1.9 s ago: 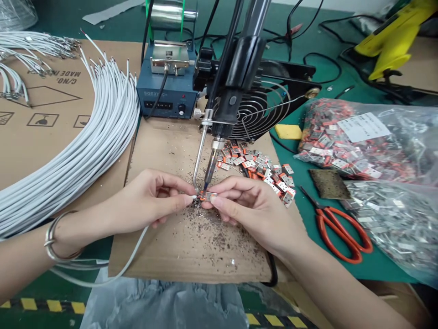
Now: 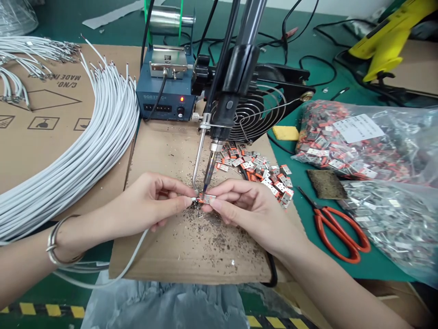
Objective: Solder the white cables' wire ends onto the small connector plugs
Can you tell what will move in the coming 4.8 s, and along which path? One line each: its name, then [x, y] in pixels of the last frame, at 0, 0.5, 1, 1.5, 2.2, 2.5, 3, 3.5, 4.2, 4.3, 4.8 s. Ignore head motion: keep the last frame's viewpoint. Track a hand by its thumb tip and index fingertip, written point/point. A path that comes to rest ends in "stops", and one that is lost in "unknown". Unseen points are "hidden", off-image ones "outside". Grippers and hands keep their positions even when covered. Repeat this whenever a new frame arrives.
white cable: [136, 251] [137, 250] [136, 250] [136, 250] [137, 251] [137, 251] [135, 255] [133, 258] [134, 257] [133, 258] [132, 262]
small orange and silver connector plug: [207, 199] [207, 199] [205, 199] [206, 201] [206, 201] [206, 201] [207, 204] [208, 203] [207, 203] [208, 204] [208, 208]
left hand: [194, 200]/[195, 203] [194, 201]/[196, 204] [192, 201]/[194, 204] [193, 201]/[194, 206] [193, 201]/[194, 206] [192, 202]/[193, 205] [196, 201]/[191, 212] [195, 203]/[193, 212] [196, 203]/[194, 211] [196, 203]/[195, 211] [194, 208]/[196, 217]
right hand: [205, 201]/[206, 198] [206, 200]/[206, 197] [204, 202]/[204, 198] [207, 205]/[204, 199] [206, 206]/[205, 199] [205, 203]/[204, 200] [206, 209]/[205, 203] [205, 209]/[206, 202] [205, 209]/[205, 202] [205, 208]/[205, 203] [206, 214]/[207, 209]

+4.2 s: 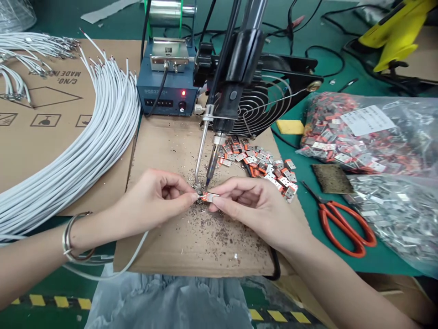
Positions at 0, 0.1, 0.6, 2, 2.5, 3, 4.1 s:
white cable: hidden hidden hidden hidden [18, 127] [238, 309] [211, 295]
left hand: [198, 197]/[197, 205] [198, 197]/[198, 206] [197, 203]/[199, 211] [80, 177]/[80, 167] [32, 147]/[49, 159] unknown

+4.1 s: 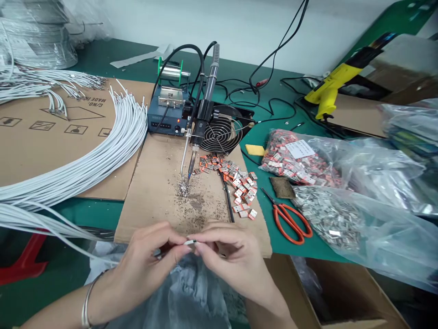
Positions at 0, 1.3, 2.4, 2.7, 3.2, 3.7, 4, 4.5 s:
white cable: [188, 244] [160, 272] [159, 274] [179, 262] [163, 278] [159, 284] [150, 286] [154, 286]
left hand: [185, 244]/[188, 252] [185, 250]/[179, 266] [180, 251]/[179, 277] [185, 256]/[178, 283] [185, 256]/[178, 284] [182, 253]/[178, 280] [177, 253]/[175, 277] [183, 258]/[176, 282]
right hand: [195, 242]/[181, 242] [179, 240]/[173, 244] [181, 250]/[180, 251] [180, 257]/[185, 269] [180, 259]/[180, 256] [203, 228]/[208, 239] [178, 248]/[178, 248] [180, 254]/[188, 264]

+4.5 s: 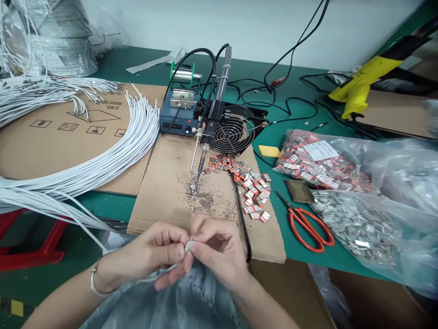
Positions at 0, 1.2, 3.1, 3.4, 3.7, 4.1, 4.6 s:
white cable: [164, 271] [194, 240] [183, 237] [187, 246] [187, 248] [189, 252] [189, 254]
orange-handled scissors: [302, 222] [302, 222] hidden hidden [226, 273] stops
left hand: [192, 248]/[185, 271] [199, 243]/[191, 255] [185, 236]/[193, 232] [186, 243]/[199, 239] [187, 248]/[202, 246] [188, 250]/[205, 248] [187, 251]/[206, 249]
right hand: [189, 244]/[197, 255] [219, 218]/[225, 231] unknown

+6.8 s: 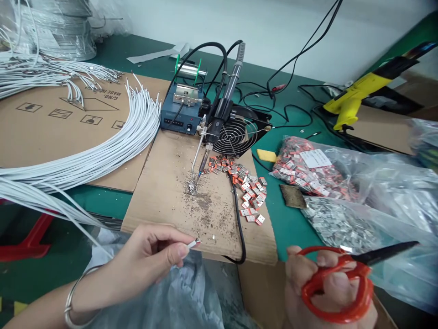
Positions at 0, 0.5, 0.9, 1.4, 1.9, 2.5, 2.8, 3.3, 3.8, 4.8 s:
white cable: [191, 245] [190, 243] [166, 218] [139, 213] [145, 208] stops
orange-handled scissors: hidden [336, 235] [296, 224] stops
small orange and silver connector plug: hidden hidden hidden [250, 217] [202, 184] stops
left hand: [196, 248]/[199, 252] [191, 246]/[191, 249] [168, 225]/[162, 224] [181, 186]/[178, 187] [193, 186]/[192, 188] [193, 184]/[193, 187] [191, 184]/[191, 187] [193, 183]/[193, 186] [192, 184]/[191, 187] [192, 185]/[190, 188]

